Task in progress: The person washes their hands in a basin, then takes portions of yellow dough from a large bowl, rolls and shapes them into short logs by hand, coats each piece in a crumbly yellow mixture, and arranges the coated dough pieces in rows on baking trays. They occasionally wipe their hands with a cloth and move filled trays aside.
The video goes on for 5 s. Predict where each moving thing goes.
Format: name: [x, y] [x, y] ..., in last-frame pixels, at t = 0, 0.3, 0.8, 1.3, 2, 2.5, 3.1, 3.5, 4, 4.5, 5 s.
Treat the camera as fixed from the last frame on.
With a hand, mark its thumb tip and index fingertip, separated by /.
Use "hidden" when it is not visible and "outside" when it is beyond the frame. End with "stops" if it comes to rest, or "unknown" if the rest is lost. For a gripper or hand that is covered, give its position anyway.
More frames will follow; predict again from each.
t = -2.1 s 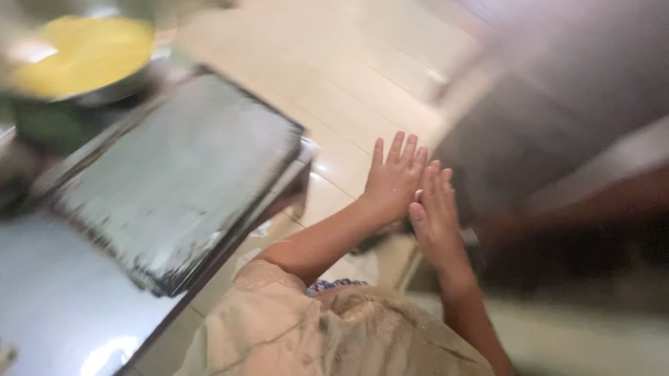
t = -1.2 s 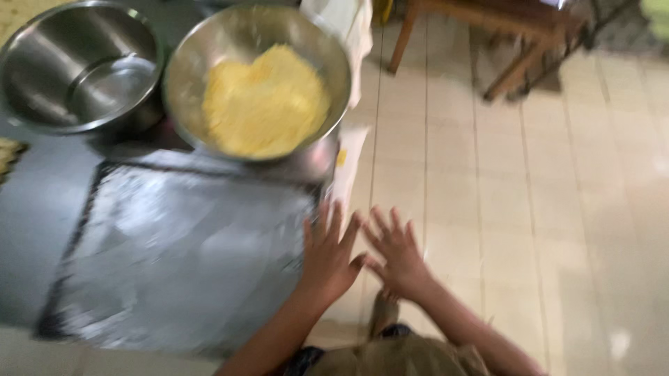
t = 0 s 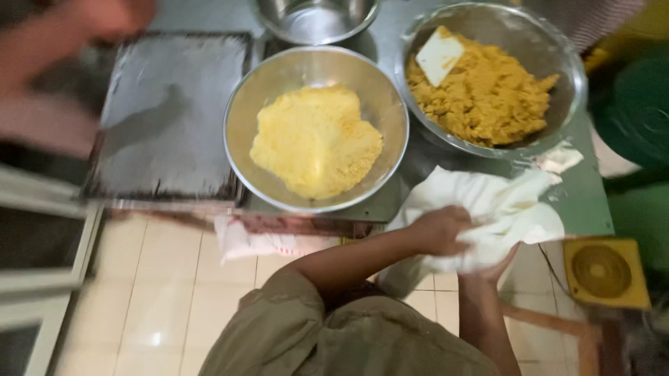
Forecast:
white cloth: [476, 214] [474, 240] [464, 257] [400, 253] [443, 260] [471, 238] [440, 231] [446, 218] [431, 194] [438, 192] [438, 192]
left hand: [468, 231]/[472, 218] [468, 244]/[450, 193] [468, 264]/[457, 238] [431, 223]/[449, 224] [426, 227]/[422, 220] [410, 218]/[413, 192] [417, 184]/[441, 198] [426, 192]/[444, 197] [360, 212]/[361, 206] [422, 208]/[416, 186] [428, 205]/[419, 183]
right hand: [512, 230]/[502, 216] [463, 213]/[450, 192] [480, 255]/[464, 234] [406, 266]/[398, 238] [454, 242]/[444, 229] [485, 221]/[472, 212] [440, 226]/[450, 204] [454, 209]/[447, 206] [425, 211]/[438, 179] [418, 206]/[424, 174] [426, 201]/[425, 178]

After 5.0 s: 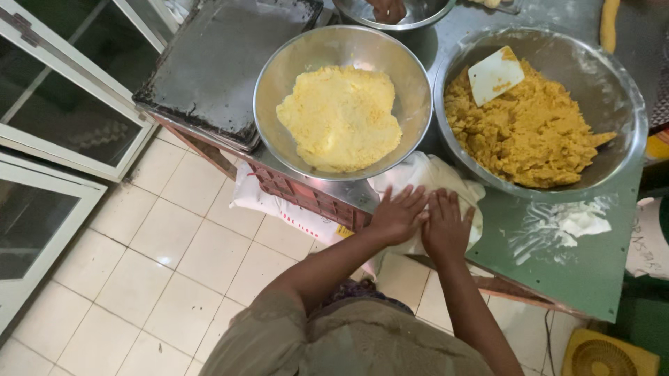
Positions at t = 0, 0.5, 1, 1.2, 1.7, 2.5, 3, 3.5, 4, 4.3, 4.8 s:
white cloth: [431, 193] [431, 193] [431, 193] [431, 193] [431, 193] [431, 193] [431, 193] [452, 215] [459, 211] [450, 198] [441, 193]
left hand: [428, 216]/[429, 192] [429, 225]/[433, 197] [383, 258]/[407, 237] [325, 226]/[346, 200] [296, 181]/[298, 173] [304, 193]/[306, 178] [302, 193]/[303, 180] [442, 273]/[456, 242] [473, 219]/[467, 213] [452, 244]/[465, 212] [329, 175]/[338, 160]
right hand: [427, 211]/[435, 188] [435, 212]/[442, 190] [407, 233]/[412, 219] [368, 204]/[371, 183] [369, 209]/[378, 191] [363, 208]/[366, 194] [365, 218]/[372, 202] [458, 228]/[479, 227] [488, 219]/[496, 214] [485, 213]/[495, 209] [486, 222]/[492, 223]

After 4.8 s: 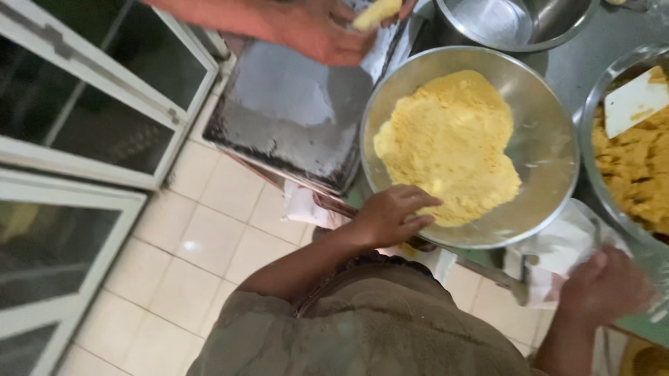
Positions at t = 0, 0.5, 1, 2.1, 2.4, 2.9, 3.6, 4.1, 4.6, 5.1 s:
left hand: [433, 221]/[440, 201] [414, 238]/[429, 226] [426, 232]/[440, 218] [434, 228]/[442, 212] [433, 224]/[440, 209] [433, 222]/[439, 206] [404, 184]/[410, 169] [399, 191]/[407, 182] [399, 181]/[408, 165] [402, 180]/[410, 160]
right hand: [597, 261]/[597, 258] [534, 258]/[565, 246] [535, 240]/[546, 227] [479, 227]/[498, 203] [469, 227]/[486, 202] [457, 232]/[467, 205] [532, 217]/[553, 198] [540, 238]/[557, 231] [554, 188]/[574, 161] [529, 163]/[542, 140]

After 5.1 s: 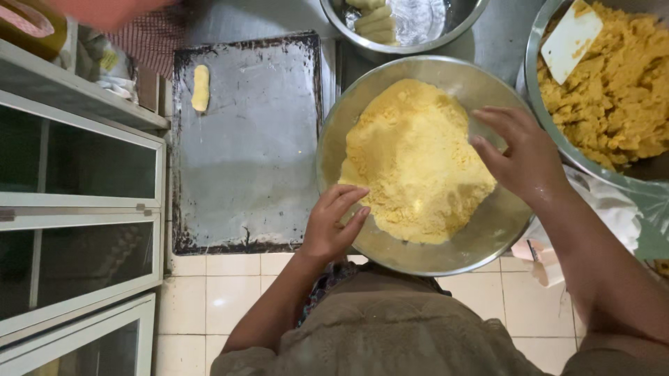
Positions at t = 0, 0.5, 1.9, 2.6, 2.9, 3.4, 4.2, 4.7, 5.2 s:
steel bowl of yellow crumbs: [431, 165] [431, 165] [431, 165] [431, 165] [431, 165] [362, 200] [376, 57] outside outside
deep steel basin with water: [405, 19] [405, 19] [405, 19] [399, 15] outside outside outside outside outside
bunch of short dough logs: [373, 21] [373, 21] [373, 21] [373, 21] [373, 21] [373, 21] [373, 21] [373, 21] [311, 17]
left hand: [366, 211]/[365, 190] [373, 164]/[375, 141] [152, 150]/[165, 133] [301, 15]/outside [331, 1]/outside outside outside outside outside
right hand: [475, 146]/[479, 117] [386, 85]/[382, 80] [189, 171]/[200, 158] [357, 38]/[367, 29] [328, 30]/[339, 18] [375, 182]/[382, 188] [365, 59]/[368, 62] outside outside

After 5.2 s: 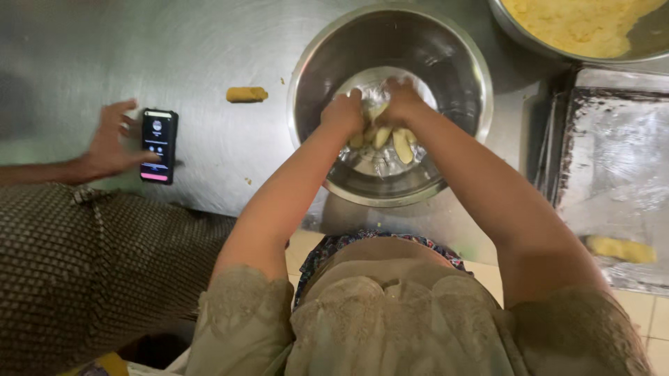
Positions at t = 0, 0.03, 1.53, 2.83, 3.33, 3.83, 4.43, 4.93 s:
bunch of short dough logs: [383, 134] [382, 132] [368, 176] [397, 155] [450, 91] [503, 51] outside outside
left hand: [362, 121]/[359, 96] [361, 117]/[357, 91] [327, 175]/[330, 165] [394, 166]/[397, 154] [420, 93]/[415, 91] outside/[468, 5] [383, 141]/[389, 132] [365, 174]/[361, 172]
right hand: [374, 124]/[390, 82] [371, 111]/[396, 70] [379, 193]/[360, 175] [436, 155]/[428, 144] [489, 104]/[468, 83] [549, 3]/outside [412, 147]/[405, 130] [384, 188]/[376, 173]

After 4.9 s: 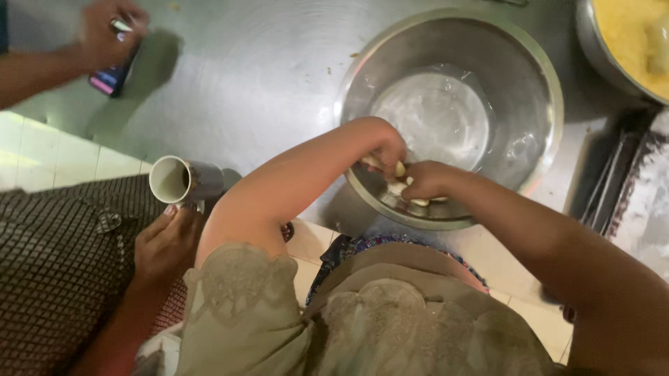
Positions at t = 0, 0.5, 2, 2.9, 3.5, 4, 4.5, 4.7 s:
steel bowl of yellow crumbs: [632, 42] [632, 42] outside [624, 50] [563, 137] stops
deep steel basin with water: [448, 118] [448, 118] [448, 118] [353, 86] [319, 74] [298, 73] stops
left hand: [387, 181]/[384, 177] [395, 173]/[391, 162] [548, 110]/[531, 99] [406, 165]/[421, 153] [380, 158]/[380, 150] [467, 177]/[493, 158] outside outside
right hand: [404, 199]/[399, 181] [452, 196]/[430, 186] [593, 106]/[598, 107] [498, 139]/[497, 135] [461, 192]/[471, 186] [511, 213]/[499, 179] outside outside

